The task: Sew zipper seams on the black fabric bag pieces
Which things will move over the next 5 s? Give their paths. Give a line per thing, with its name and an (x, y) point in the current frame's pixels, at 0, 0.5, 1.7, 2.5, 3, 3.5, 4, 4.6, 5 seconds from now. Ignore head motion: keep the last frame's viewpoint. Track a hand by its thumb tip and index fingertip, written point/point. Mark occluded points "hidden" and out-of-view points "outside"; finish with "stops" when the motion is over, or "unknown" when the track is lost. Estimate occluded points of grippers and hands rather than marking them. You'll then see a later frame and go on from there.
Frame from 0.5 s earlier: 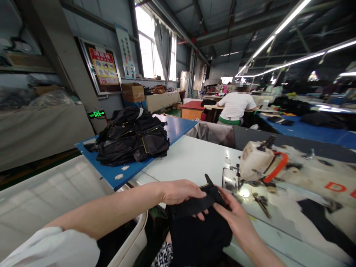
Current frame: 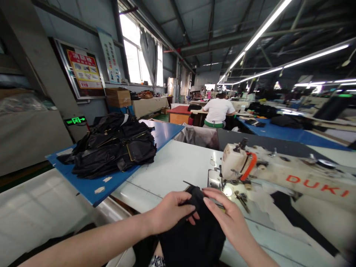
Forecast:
black zippered bag piece: (192, 234) (196, 226) (179, 178) (192, 183) (195, 178) stops
small black fabric tab: hidden hidden hidden hidden hidden (291, 207) (294, 215) (222, 202) (220, 200)
left hand: (198, 208)/(198, 214) (193, 214)/(198, 197) (198, 190)/(198, 189) (214, 203)/(214, 202) (214, 195)/(217, 197) (213, 195)/(216, 197) (213, 194)/(216, 197) (211, 192)/(215, 191) (212, 192)/(216, 192)
right hand: (206, 199)/(202, 194) (206, 201)/(200, 204) (207, 190)/(200, 191) (254, 215)/(249, 216) (293, 216)/(290, 218) (283, 220)/(279, 218) (295, 213)/(286, 206) (235, 208)/(231, 211) (229, 206)/(223, 201)

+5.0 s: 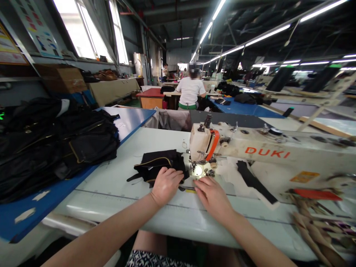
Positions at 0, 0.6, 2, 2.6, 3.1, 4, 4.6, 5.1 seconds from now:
black zippered bag piece: (161, 167) (169, 167) (169, 167) (169, 167) (169, 165) (171, 158) (172, 155) (172, 155)
small black fabric tab: (189, 183) (193, 183) (195, 183) (194, 182) (195, 180) (195, 176) (194, 169) (195, 171)
left hand: (181, 178)/(185, 176) (189, 181)/(191, 178) (190, 186)/(192, 184) (188, 186)/(193, 185) (189, 183)/(192, 182) (189, 176)/(193, 174) (188, 171)/(193, 171) (188, 171)/(193, 170)
right hand: (197, 187)/(192, 184) (200, 188)/(196, 188) (202, 189)/(197, 190) (201, 189)/(195, 188) (200, 185)/(196, 186) (201, 177)/(197, 178) stops

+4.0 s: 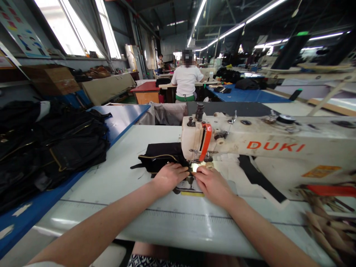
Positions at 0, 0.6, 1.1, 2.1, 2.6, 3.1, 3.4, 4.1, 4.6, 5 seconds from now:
black zippered bag piece: (164, 158) (165, 154) (164, 154) (141, 247) outside (115, 224) (129, 225) (134, 224) (140, 219) (145, 216)
small black fabric tab: (190, 176) (190, 168) (190, 171) hidden hidden hidden hidden hidden hidden hidden
left hand: (185, 177)/(189, 174) (183, 171)/(189, 169) (184, 170)/(188, 168) (93, 244)/(116, 206) (60, 238)/(84, 202) (153, 190)/(162, 181) (166, 195)/(175, 190) (168, 192)/(166, 196) (172, 192)/(173, 191) (178, 190)/(177, 190)
right hand: (197, 177)/(193, 178) (198, 177)/(193, 175) (199, 176)/(194, 175) (168, 194)/(169, 185) (124, 236)/(129, 205) (155, 201)/(152, 196) (168, 191)/(169, 193) (173, 191)/(174, 198) (177, 191)/(177, 198) (182, 194)/(182, 201)

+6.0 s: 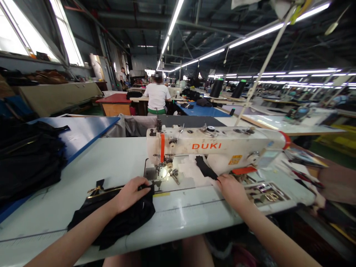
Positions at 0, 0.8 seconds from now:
small black fabric tab: (213, 175) (157, 184)
right hand: (220, 181)/(219, 183) (167, 187)/(166, 192)

